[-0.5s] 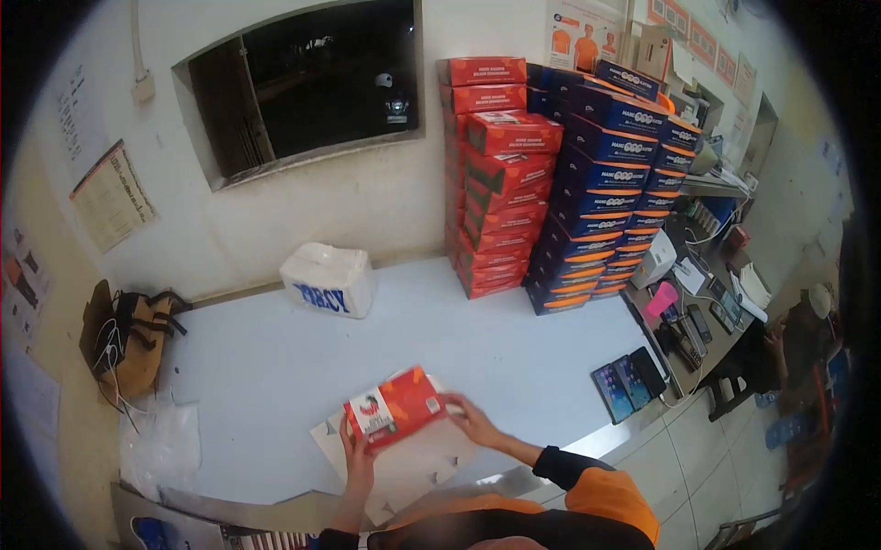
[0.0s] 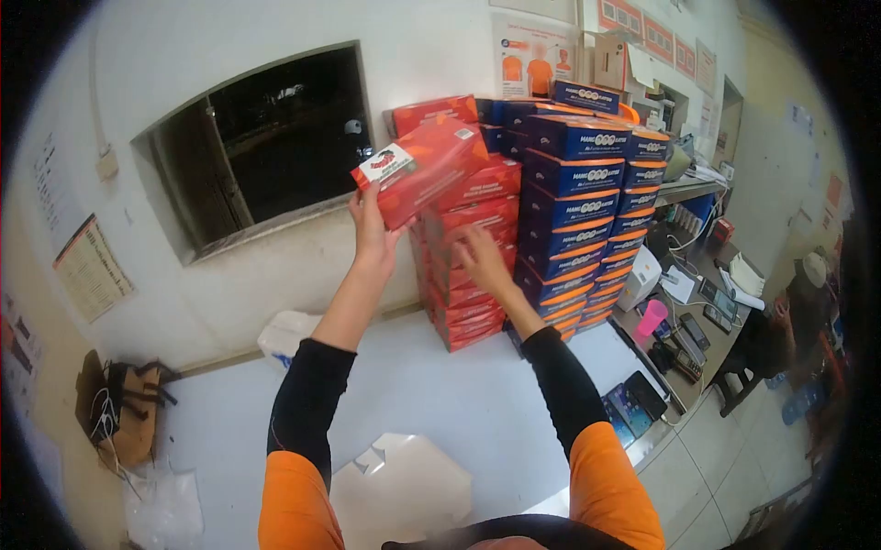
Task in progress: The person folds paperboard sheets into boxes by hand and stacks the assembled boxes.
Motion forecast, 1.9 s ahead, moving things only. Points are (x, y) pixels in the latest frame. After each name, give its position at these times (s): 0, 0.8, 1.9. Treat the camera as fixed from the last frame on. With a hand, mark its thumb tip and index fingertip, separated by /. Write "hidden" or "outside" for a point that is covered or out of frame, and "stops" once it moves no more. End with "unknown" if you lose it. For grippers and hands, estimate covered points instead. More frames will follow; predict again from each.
red paperboard box: (420, 169) (476, 148) hidden
white die-cut paperboard sheet: (401, 492) (401, 492) (383, 489)
left hand: (375, 178)/(368, 181) (450, 187)/(402, 174) (359, 528)/(358, 528)
right hand: (459, 244)/(459, 234) (473, 222)/(477, 208) (424, 544)/(410, 533)

